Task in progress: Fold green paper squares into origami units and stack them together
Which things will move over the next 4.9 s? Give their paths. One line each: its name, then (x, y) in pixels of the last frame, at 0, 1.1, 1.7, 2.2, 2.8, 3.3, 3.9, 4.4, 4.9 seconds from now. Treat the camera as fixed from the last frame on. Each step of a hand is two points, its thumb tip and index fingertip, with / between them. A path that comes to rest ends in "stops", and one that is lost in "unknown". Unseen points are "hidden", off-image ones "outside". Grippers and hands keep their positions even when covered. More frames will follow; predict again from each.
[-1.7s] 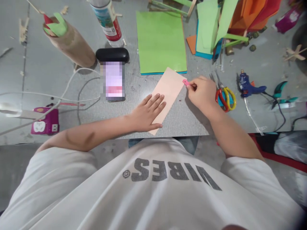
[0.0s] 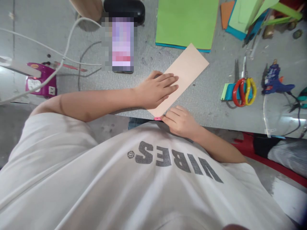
peach paper sheet: (177, 80) (175, 78) (175, 82) (175, 82) (175, 79) (176, 80) (175, 86) (172, 87) (171, 90)
small pink paper cutter: (159, 118) (176, 98) (204, 64) (211, 58) (174, 98) (158, 117) (215, 58) (222, 63) (222, 63)
left hand: (166, 96)/(181, 88) (169, 114)/(181, 83) (167, 116)/(177, 84) (166, 100)/(176, 84) (165, 97)/(178, 82) (165, 99)/(179, 84) (165, 101)/(174, 83) (165, 100)/(176, 86) (169, 101)/(179, 80)
right hand: (165, 117)/(163, 122) (178, 99)/(178, 105) (200, 67)/(199, 73) (207, 62)/(204, 66) (177, 97)/(176, 101) (163, 114)/(163, 119) (206, 62)/(208, 58) (182, 77)/(186, 60) (171, 89)/(176, 61)

